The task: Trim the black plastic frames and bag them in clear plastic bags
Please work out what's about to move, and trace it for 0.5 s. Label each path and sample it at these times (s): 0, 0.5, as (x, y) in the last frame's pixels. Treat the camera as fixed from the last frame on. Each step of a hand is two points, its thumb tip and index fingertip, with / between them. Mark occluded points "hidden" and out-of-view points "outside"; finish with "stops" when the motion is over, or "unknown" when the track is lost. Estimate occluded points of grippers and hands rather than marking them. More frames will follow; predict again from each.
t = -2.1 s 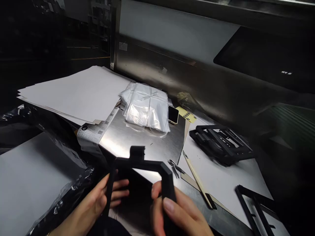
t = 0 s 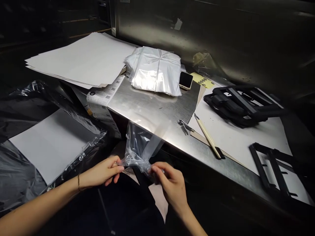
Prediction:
black plastic frame: (132, 190) (119, 192)
clear plastic bag: (141, 147) (141, 174)
left hand: (125, 166)/(122, 169) (114, 164)/(106, 173)
right hand: (154, 167)/(151, 170) (127, 201)/(123, 209)

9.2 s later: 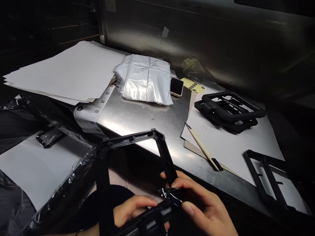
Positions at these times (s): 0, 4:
black plastic frame: (138, 187) (82, 156)
small metal clippers: (171, 196) (179, 138)
left hand: (150, 227)/(158, 205) (96, 148)/(104, 154)
right hand: (178, 199)/(171, 188) (152, 98)/(151, 104)

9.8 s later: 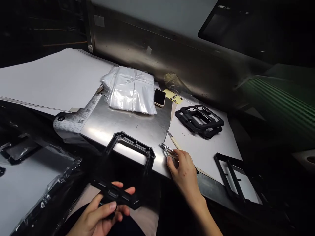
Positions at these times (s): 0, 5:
black plastic frame: (123, 170) (134, 195)
small metal clippers: (168, 152) (168, 193)
left hand: (116, 200)/(121, 185) outside/(141, 227)
right hand: (168, 157)/(172, 151) (177, 197)/(165, 188)

